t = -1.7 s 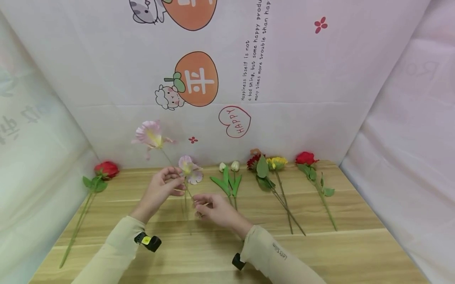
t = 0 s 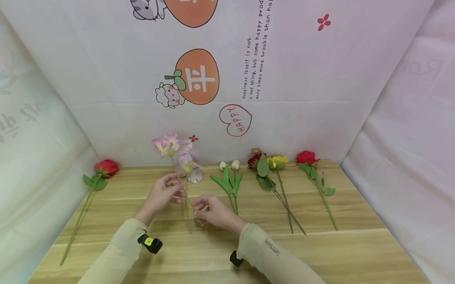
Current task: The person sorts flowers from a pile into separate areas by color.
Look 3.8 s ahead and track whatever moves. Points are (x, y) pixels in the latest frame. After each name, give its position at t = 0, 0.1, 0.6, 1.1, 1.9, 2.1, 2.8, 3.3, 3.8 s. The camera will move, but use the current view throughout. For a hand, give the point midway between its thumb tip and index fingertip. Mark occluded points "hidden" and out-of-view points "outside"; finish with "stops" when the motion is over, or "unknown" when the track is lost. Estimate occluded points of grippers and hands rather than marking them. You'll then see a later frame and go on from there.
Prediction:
pale pink flower with thin stem: (171, 151) (170, 152) (169, 158) (172, 166) (174, 171) (172, 173) (169, 176) stops
left hand: (186, 180) (186, 180) (185, 182) (185, 188) (185, 193) (184, 193) (182, 199) (178, 197) (174, 196)

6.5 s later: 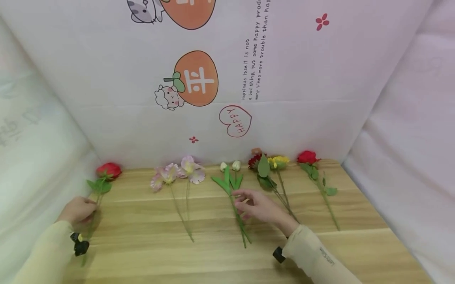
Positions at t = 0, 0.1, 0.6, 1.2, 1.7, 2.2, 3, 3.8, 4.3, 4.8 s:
large red rose with leafy stem: hidden (101, 186) (103, 185) (105, 181) (117, 162) (142, 146) (199, 145) (215, 148) (217, 147) (223, 147)
right hand: (238, 198) (237, 199) (237, 200) (237, 199) (238, 199) (234, 196) (226, 201) (231, 205) stops

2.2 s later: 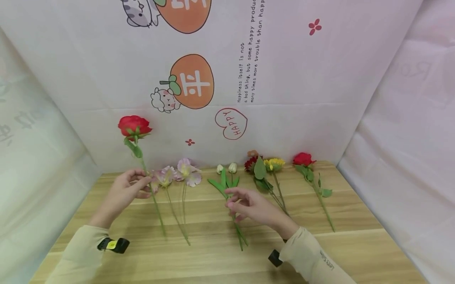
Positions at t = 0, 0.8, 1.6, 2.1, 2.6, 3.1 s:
large red rose with leafy stem: (138, 149) (195, 148) (211, 150) (213, 150) (219, 150) (223, 146)
left hand: (154, 177) (207, 181) (223, 182) (223, 182) (225, 181) (228, 181)
right hand: (231, 198) (222, 203) (227, 207) (225, 207) (225, 209) (233, 204)

